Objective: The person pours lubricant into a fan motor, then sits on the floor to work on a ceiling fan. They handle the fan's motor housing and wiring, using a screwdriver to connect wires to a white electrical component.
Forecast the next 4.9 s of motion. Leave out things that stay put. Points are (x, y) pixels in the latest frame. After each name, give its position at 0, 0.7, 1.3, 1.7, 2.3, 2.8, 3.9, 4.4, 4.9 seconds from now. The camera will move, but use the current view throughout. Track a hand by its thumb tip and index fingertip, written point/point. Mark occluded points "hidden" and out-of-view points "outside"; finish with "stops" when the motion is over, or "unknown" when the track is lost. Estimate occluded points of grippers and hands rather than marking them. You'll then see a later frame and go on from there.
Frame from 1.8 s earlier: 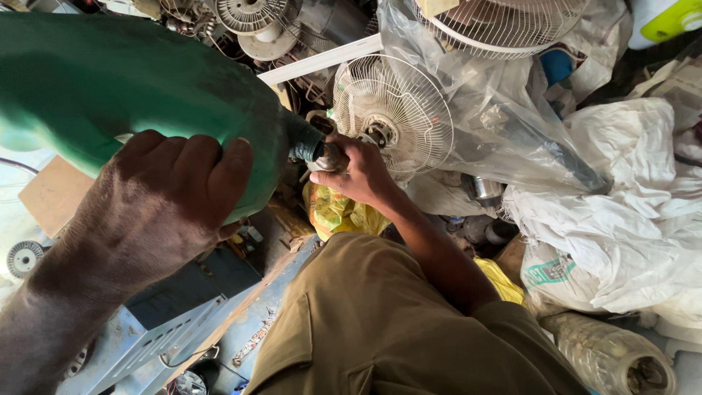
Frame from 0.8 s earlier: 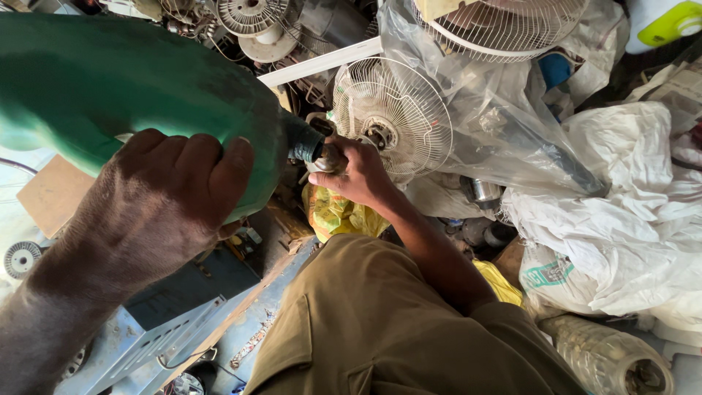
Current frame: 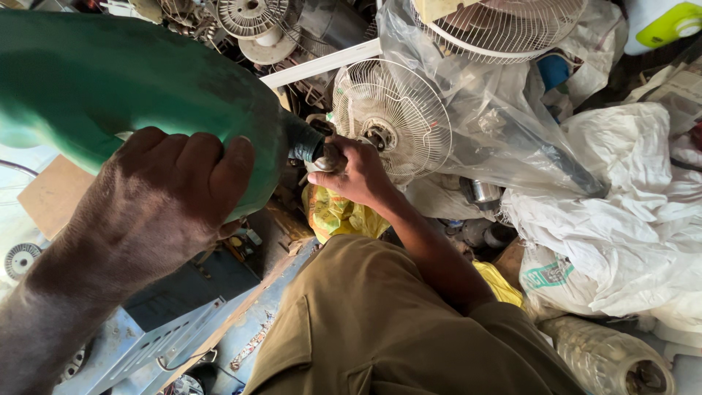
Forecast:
green plastic oil jug: (143, 97) (127, 144) (100, 191) (275, 193) (304, 185) (312, 205) (333, 237) (337, 225) (330, 223)
small stained oil bottle: (326, 158) (315, 195) (298, 229) (382, 205) (458, 182) (498, 231) (485, 249) (486, 245) (483, 239)
left hand: (242, 178)/(225, 153) (221, 236)/(203, 217) (189, 292)/(170, 277) (340, 254)/(311, 210) (282, 191)/(257, 187) (331, 214)/(303, 227) (351, 245)/(328, 254) (358, 233)/(331, 239) (360, 234)/(335, 249)
right hand: (311, 177)/(323, 156) (301, 216)/(313, 192) (281, 252)/(292, 227) (378, 218)/(391, 197) (436, 200)/(443, 175) (478, 244)/(482, 218) (467, 265)/(470, 234) (469, 261)/(469, 232) (468, 255)/(470, 223)

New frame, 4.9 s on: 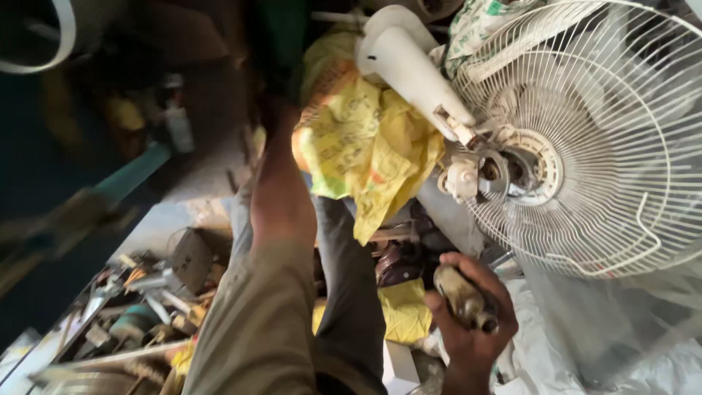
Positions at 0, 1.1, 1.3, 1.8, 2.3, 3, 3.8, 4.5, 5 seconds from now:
green plastic oil jug: (281, 46) (287, 43) (271, 59) (268, 63) (278, 26) stops
small stained oil bottle: (465, 298) (461, 286) (456, 289) (458, 280) (487, 305) (563, 377) (539, 369) (548, 370) (556, 360)
white fan with wire grille: (529, 167) (529, 167) (529, 167) (529, 167) (447, 179) (468, 178) (434, 128) (404, 109) (404, 109)
left hand: (309, 87)/(263, 75) (313, 77)/(277, 70) (295, 99)/(264, 100) (298, 122)/(261, 114) (430, 237)/(389, 172) (402, 185)/(373, 126) (335, 137)/(330, 57) (368, 91)/(353, 53) (343, 134)/(323, 95)
right hand: (430, 294)/(467, 264) (422, 289)/(459, 256) (414, 290)/(451, 254) (420, 281)/(458, 249) (449, 296)/(491, 275) (522, 355)/(572, 344) (500, 350)/(548, 334) (502, 351)/(547, 335) (508, 341)/(555, 322)

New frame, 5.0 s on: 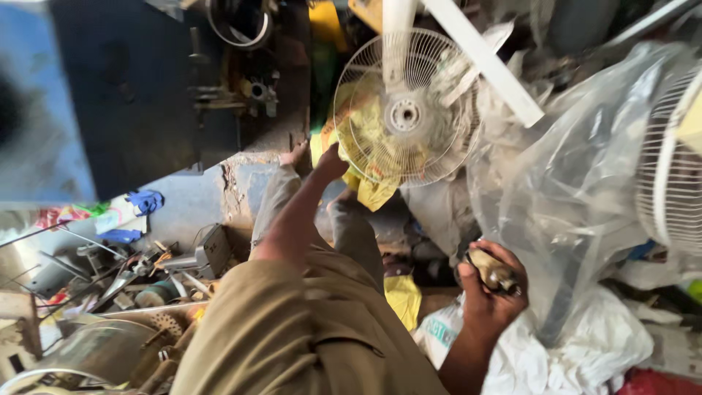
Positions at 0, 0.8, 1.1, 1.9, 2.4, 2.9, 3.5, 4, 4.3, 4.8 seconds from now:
small stained oil bottle: (494, 273) (325, 195) (195, 232) (30, 213) outside outside outside outside outside outside
left hand: (357, 157)/(346, 130) outside outside outside outside outside outside outside outside outside
right hand: (463, 263)/(492, 249) (299, 206)/(300, 176) (175, 239)/(170, 201) (27, 226)/(26, 173) outside outside outside outside outside outside

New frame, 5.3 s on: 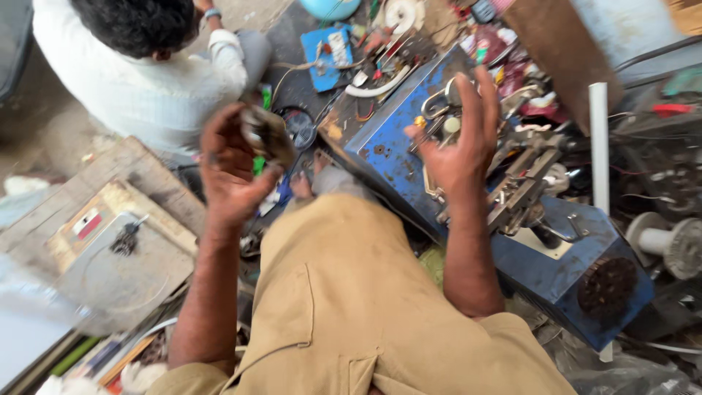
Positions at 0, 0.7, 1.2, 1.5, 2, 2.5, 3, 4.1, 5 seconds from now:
small stained oil bottle: (267, 135) (277, 35) outside outside outside outside outside outside outside
bottle cap with thin nozzle: (252, 118) outside outside outside outside outside outside outside outside
left hand: (279, 168)/(238, 109) (289, 77)/outside outside outside outside outside outside outside outside
right hand: (402, 136)/(460, 87) (408, 146)/(436, 117) (419, 116)/(449, 107) (424, 24)/(456, 21) (443, 4)/(478, 2) outside outside outside outside

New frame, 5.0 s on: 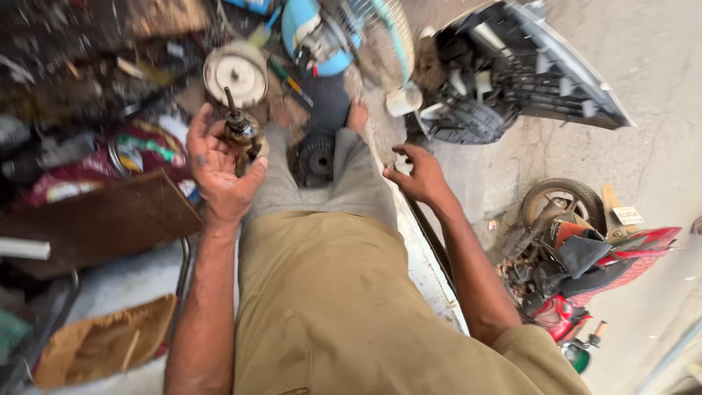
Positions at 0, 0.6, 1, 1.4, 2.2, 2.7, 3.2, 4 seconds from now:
small stained oil bottle: (245, 138) (268, 86) (244, 59) (251, 71) (263, 62) (255, 54) (274, 59) (285, 63)
bottle cap with thin nozzle: (234, 113) (267, 75) (237, 56) (229, 68) (266, 47) (278, 48) (292, 56) (299, 57)
round black slotted motor part: (318, 160) (317, 156) (319, 148) (318, 141) stops
left hand: (264, 161)/(210, 113) (277, 100)/(242, 61) (256, 71)/(212, 34) (264, 80)/(219, 40) (271, 77)/(247, 44) (255, 65)/(253, 46) (251, 78)/(266, 62) (263, 73)/(275, 64)
right hand: (388, 173)/(398, 148) (329, 156)/(331, 139) (282, 168)/(287, 167) (267, 159)/(268, 157) (276, 137)/(276, 132) (336, 126)/(332, 111) (318, 121)/(317, 116) (318, 122)/(316, 114)

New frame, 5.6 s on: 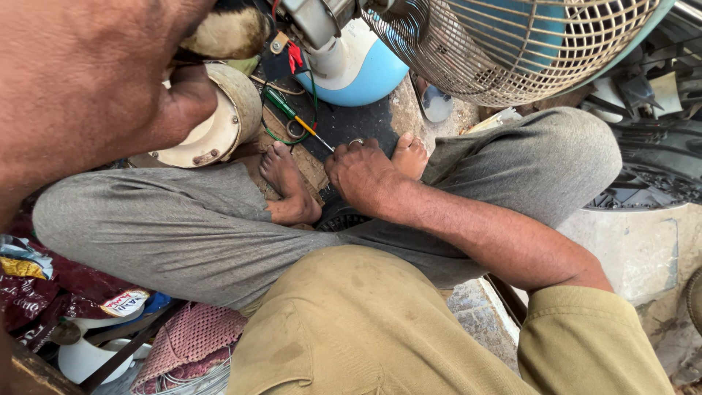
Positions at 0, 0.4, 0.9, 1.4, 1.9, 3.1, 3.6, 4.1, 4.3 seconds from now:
small stained oil bottle: (225, 33) (215, 28) (230, 17) (193, 20) (176, 16) outside outside outside outside
left hand: (200, 68)/(200, 5) (199, 78)/outside (205, 95)/outside (183, 48)/outside (180, 8)/outside outside unknown
right hand: (343, 180)/(343, 168) (346, 180)/(345, 167) (347, 179)/(344, 170) (342, 166)/(347, 163) (346, 185)/(326, 150) (357, 192)/(352, 153) (356, 190)/(351, 152) (355, 187)/(352, 147) (357, 187)/(348, 143)

